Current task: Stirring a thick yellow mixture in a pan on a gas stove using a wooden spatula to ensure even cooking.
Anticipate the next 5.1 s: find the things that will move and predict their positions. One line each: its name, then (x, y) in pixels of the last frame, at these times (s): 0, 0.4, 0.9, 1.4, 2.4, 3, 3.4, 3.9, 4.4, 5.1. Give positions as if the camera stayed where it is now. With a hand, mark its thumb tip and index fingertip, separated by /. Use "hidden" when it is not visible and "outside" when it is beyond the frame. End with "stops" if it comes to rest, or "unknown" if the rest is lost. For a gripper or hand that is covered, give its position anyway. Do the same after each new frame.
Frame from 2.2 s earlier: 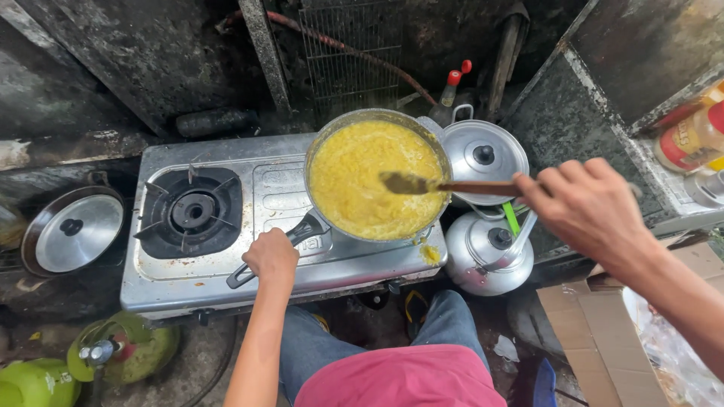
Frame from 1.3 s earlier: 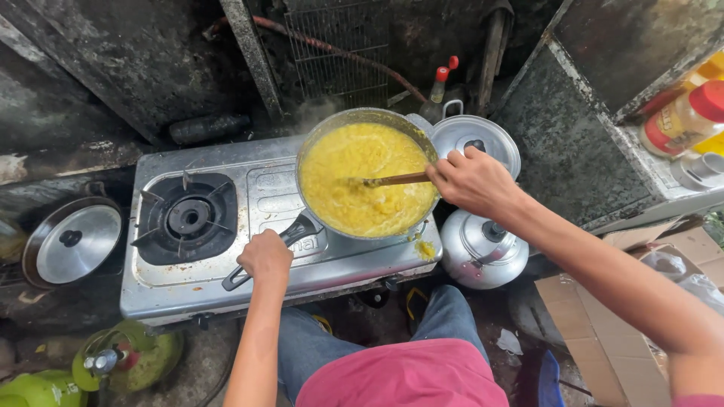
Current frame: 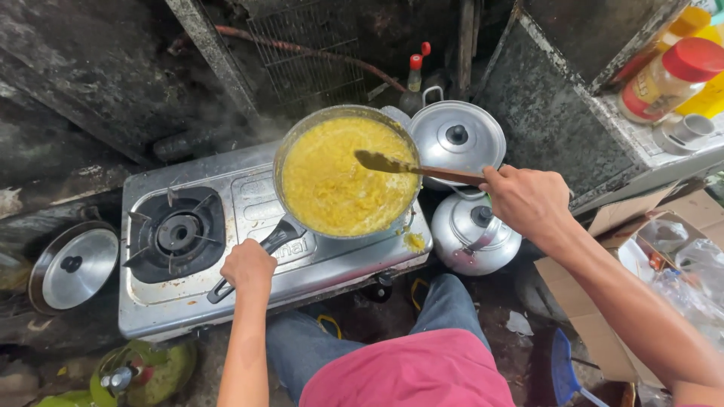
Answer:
wooden spatula: (446, 174) (531, 187) (519, 189) (523, 175) (405, 187) (434, 156) (410, 168) (408, 185) (423, 187) (450, 154)
right hand: (492, 181)/(496, 183) (577, 205)/(583, 202) (553, 197)/(553, 187) (577, 195)/(585, 179) (416, 201)/(420, 190) (461, 170)/(463, 154) (423, 177)/(430, 177) (452, 197)/(445, 195) (475, 209)/(456, 196) (491, 176)/(479, 167)

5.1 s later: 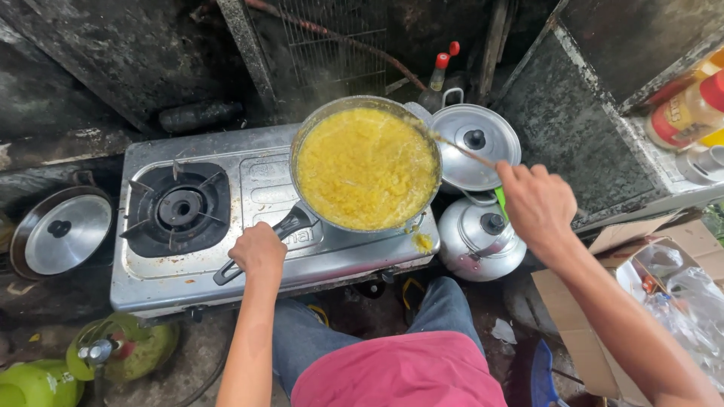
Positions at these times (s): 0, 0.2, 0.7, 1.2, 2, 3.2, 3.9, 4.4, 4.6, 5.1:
wooden spatula: (481, 159) (485, 149) (486, 163) (479, 166) (440, 86) (469, 197) (487, 195) (464, 205) (456, 210) (474, 183)
right hand: (520, 186)/(509, 176) (524, 172)/(517, 167) (523, 189)/(514, 177) (517, 177)/(508, 172) (480, 75)/(461, 72) (485, 203)/(489, 215) (529, 212)/(526, 203) (497, 229)/(490, 206) (487, 220)/(479, 213) (494, 185)/(496, 185)

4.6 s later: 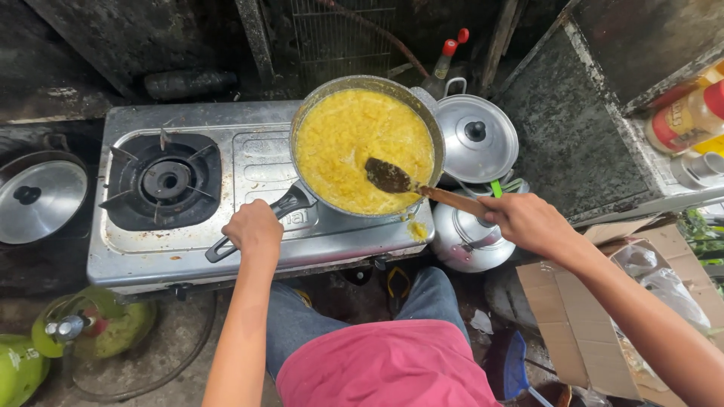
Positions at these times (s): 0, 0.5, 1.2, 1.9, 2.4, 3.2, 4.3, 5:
wooden spatula: (457, 200) (480, 173) (405, 185) (431, 193) (370, 186) (476, 172) (487, 173) (410, 155)
right hand: (488, 212)/(480, 205) (501, 176)/(501, 177) (414, 198)/(416, 197) (455, 206)/(451, 219) (379, 197)/(388, 223) (514, 184)/(490, 159) (493, 180)/(523, 180) (419, 161)/(423, 155)

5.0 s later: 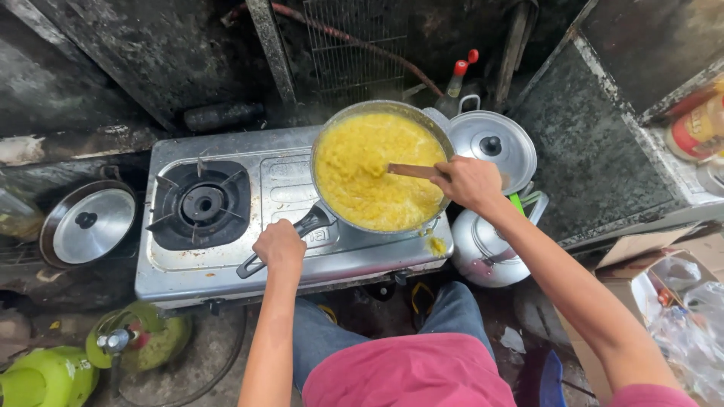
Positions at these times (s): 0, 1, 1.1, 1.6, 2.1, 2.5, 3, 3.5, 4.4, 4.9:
wooden spatula: (425, 172) (445, 207) (430, 207) (436, 185) (500, 179) (484, 163) (433, 146) (515, 144) (438, 149) (513, 146)
right hand: (434, 178)/(438, 171) (457, 213)/(469, 215) (439, 212)/(451, 217) (454, 181)/(455, 204) (518, 183)/(537, 196) (502, 172)/(506, 174) (441, 152)/(447, 140) (522, 149)/(541, 144) (451, 146)/(455, 142) (528, 145)/(542, 148)

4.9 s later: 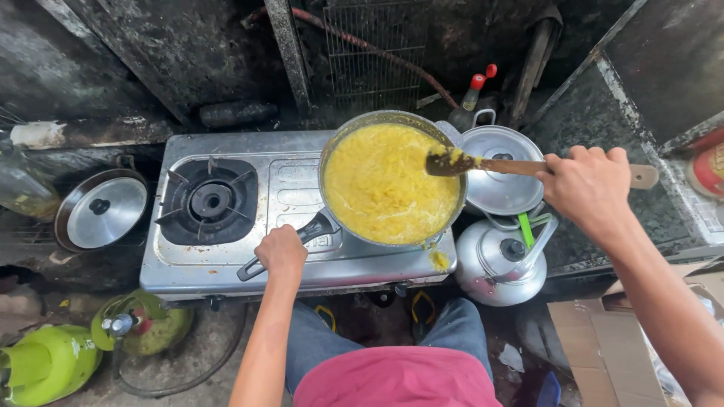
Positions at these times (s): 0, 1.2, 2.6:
wooden spatula: (525, 167) (522, 165) (497, 206)
right hand: (541, 168)/(555, 172) (536, 167)/(561, 179) (503, 208)/(516, 209)

